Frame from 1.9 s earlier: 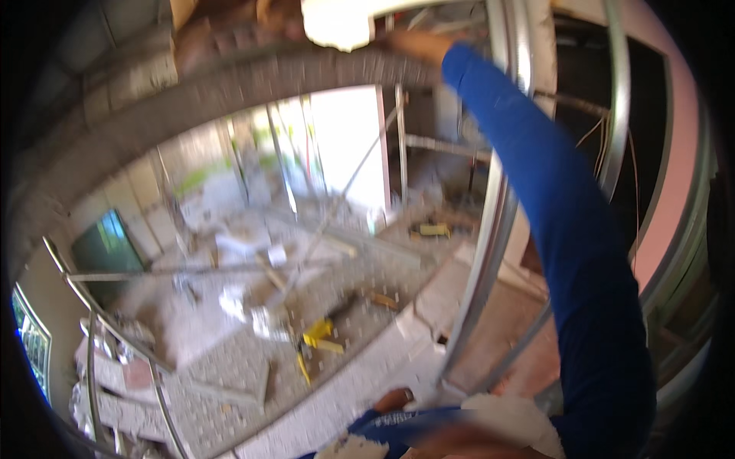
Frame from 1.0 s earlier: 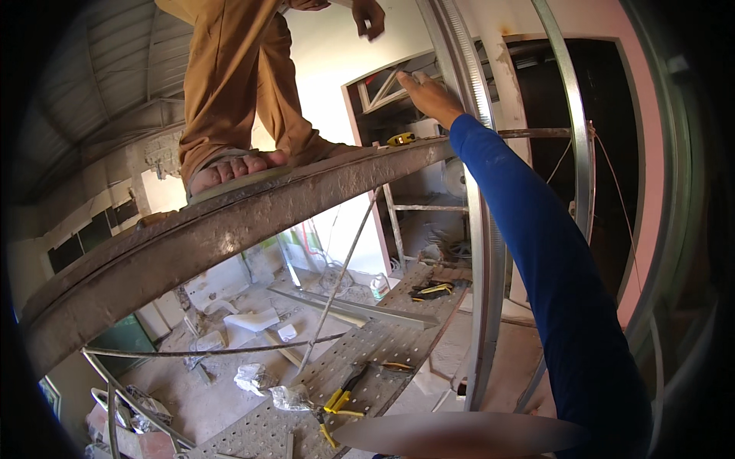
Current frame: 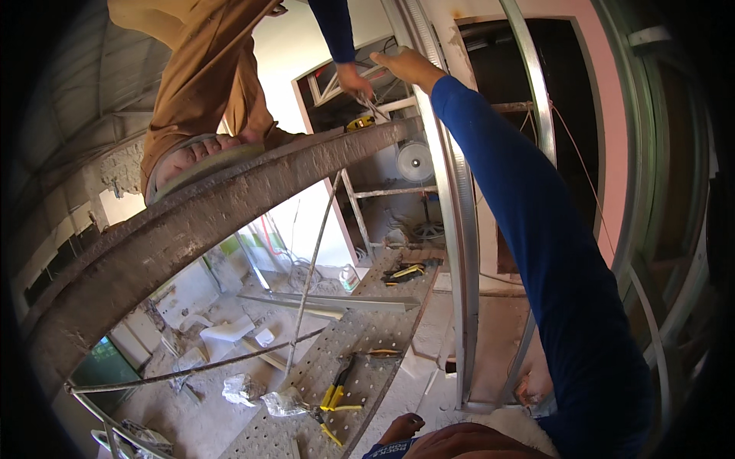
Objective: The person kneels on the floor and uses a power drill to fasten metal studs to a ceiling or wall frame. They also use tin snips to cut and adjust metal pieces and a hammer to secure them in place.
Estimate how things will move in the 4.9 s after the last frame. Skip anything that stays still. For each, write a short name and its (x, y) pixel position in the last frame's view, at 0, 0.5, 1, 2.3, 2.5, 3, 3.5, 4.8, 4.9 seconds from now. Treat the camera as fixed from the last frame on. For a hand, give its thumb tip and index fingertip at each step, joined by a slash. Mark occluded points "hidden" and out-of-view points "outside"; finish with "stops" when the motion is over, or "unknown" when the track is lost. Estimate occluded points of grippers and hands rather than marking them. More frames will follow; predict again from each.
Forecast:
metal locking C-clamp pliers: (374, 110) hidden hidden hidden (480, 444) (468, 437) (470, 422) (480, 417) (478, 417)
left hand: (425, 422)/(421, 423) (432, 421)/(431, 419) outside (444, 424)/(432, 422) (494, 385)/(492, 373) (514, 379)/(507, 377) (513, 380)/(509, 376) (501, 366)/(515, 368) (499, 365)/(514, 368)
right hand: (369, 58)/(402, 53) (371, 71)/(379, 59) (509, 187)/(511, 166) outside (481, 443)/(483, 443) (465, 437)/(464, 441) (473, 423)/(471, 430) (481, 419)/(477, 423) (481, 419)/(478, 423)

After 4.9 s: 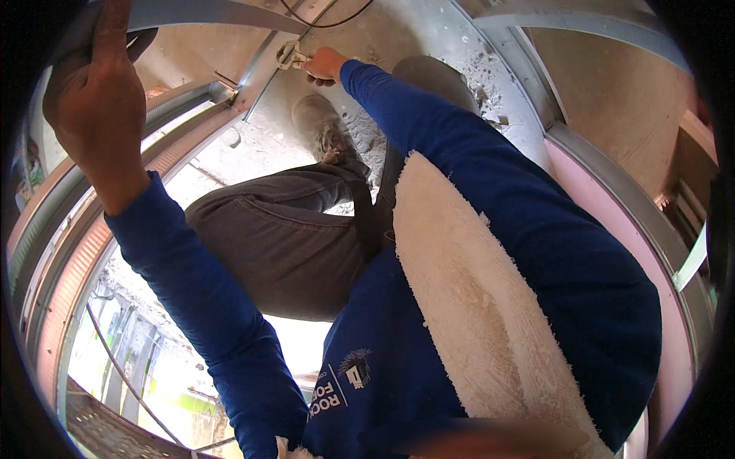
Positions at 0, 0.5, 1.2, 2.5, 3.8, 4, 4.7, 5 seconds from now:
metal locking C-clamp pliers: (293, 56) (308, 65) (314, 63) (296, 52) (300, 47) (299, 47) (292, 51) (284, 45)
left hand: (92, 62)/outside (101, 49)/outside (315, 72)/(299, 79) (264, 60)/(267, 52) (268, 56)/(267, 53) (271, 56)/(268, 52) (271, 72)/(263, 59) (299, 95)/(284, 99)
right hand: (300, 64)/(306, 73) (323, 80)/(332, 83) (314, 75)/(315, 84) (291, 55)/(289, 58) (297, 49)/(294, 55) (298, 49)/(293, 54) outside outside

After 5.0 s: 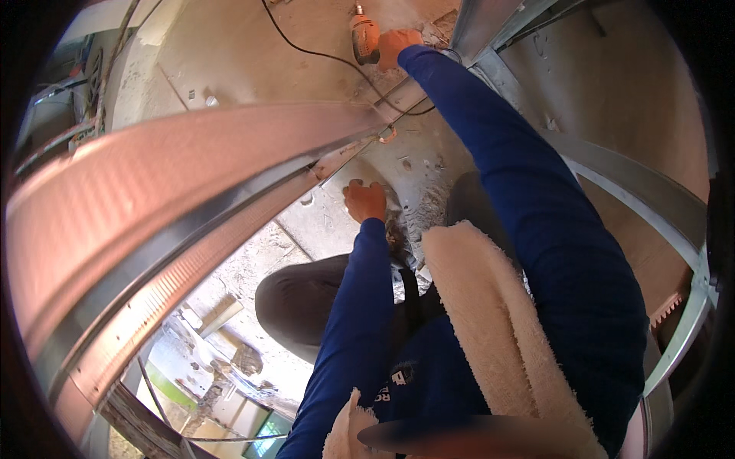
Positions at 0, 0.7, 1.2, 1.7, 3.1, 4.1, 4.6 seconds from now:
orange corded power drill: (366, 39) (441, 171) (442, 170) (431, 162) stops
left hand: (372, 184)/(358, 182) (441, 152)/(440, 153) (446, 161)/(447, 166) (450, 159)/(436, 165) (447, 162)/(433, 169) stops
right hand: (383, 65)/(392, 51) (478, 207)/(475, 181) (482, 205)/(479, 180) (477, 196)/(475, 178) stops

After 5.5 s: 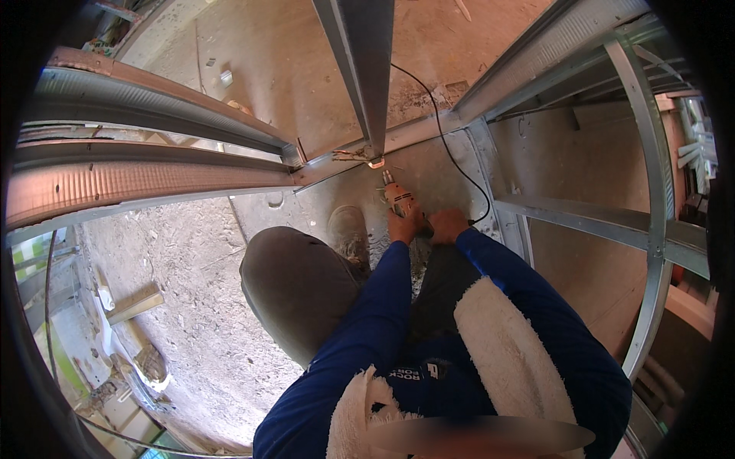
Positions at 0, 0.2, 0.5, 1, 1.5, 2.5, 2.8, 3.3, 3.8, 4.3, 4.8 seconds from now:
orange corded power drill: (400, 200) (398, 197) (398, 197) (400, 198) (397, 193) (401, 195) (401, 195) (419, 208) (426, 157) (394, 86) (395, 89)
left hand: (416, 204)/(399, 208) (416, 204)/(396, 207) (416, 202)/(397, 206) (415, 203)/(394, 207) (413, 200)/(392, 200) (414, 201)/(393, 203) (411, 200)/(392, 202) (425, 207)/(407, 213) (474, 204)/(452, 179) (454, 274)/(439, 230) (306, 177)/(304, 171)
right hand: (433, 241)/(437, 228) (433, 240)/(435, 227) (432, 239)/(435, 225) (433, 239)/(435, 226) (429, 233)/(429, 219) (432, 236)/(432, 222) (429, 236)/(428, 217) (443, 244)/(442, 220) (436, 186)/(442, 151) (393, 125)/(406, 100) (401, 129)/(407, 110)

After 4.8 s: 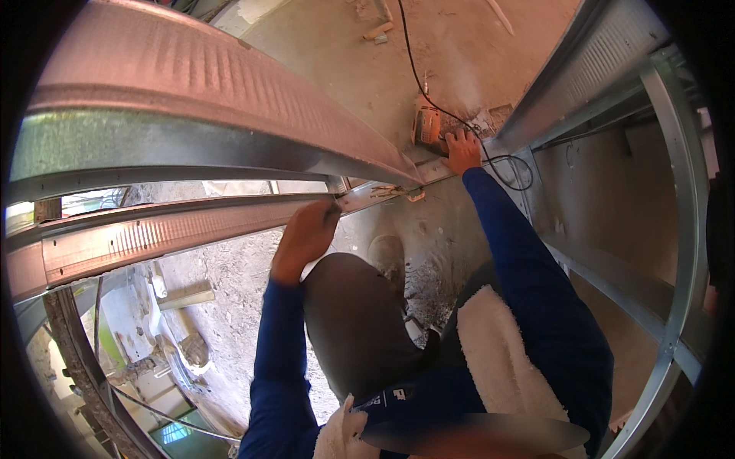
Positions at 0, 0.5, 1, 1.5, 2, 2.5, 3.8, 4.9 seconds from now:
metal locking C-clamp pliers: (397, 192) (397, 193) (401, 198) (377, 220) hidden hidden hidden hidden
left hand: (337, 216)/(337, 210) (378, 191)/(373, 195) (376, 185)/(371, 173) (365, 253)/(357, 250) (322, 218)/(314, 220) (176, 441)/(161, 400) (171, 438)/(174, 440) unknown
right hand: (445, 157)/(451, 138) (387, 192)/(381, 193) (389, 191)/(384, 196) (378, 230)/(378, 237) (365, 233)/(368, 225) (476, 347)/(484, 323) unknown

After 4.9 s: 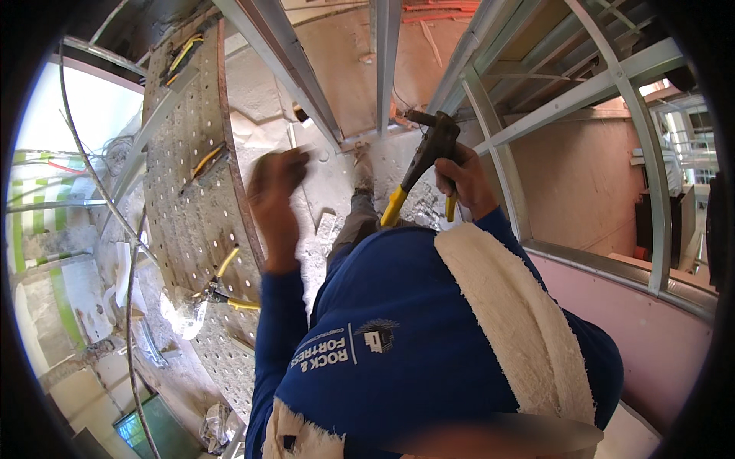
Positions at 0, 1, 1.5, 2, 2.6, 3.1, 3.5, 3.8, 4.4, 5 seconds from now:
black hand riveter with yellow handles: (430, 155) (432, 147) (428, 115) (385, 172) (367, 158) (362, 154) stops
left hand: (275, 171)/(283, 163) (423, 136)/(410, 134) (400, 134)/(387, 131) (377, 166)/(365, 172) (382, 134)/(377, 128) (382, 130)/(378, 129) (383, 131)/(378, 130) (383, 131)/(379, 131) (358, 147)/(351, 142) (365, 145)/(358, 138)
right hand: (436, 161)/(432, 156) (445, 150)/(436, 148) (447, 117)/(432, 120) (393, 158)/(389, 160) (378, 152)/(375, 156) (372, 149)/(370, 151) (373, 147)/(369, 151) (373, 146)/(371, 150) (373, 144)/(368, 148) (382, 145)/(371, 143)

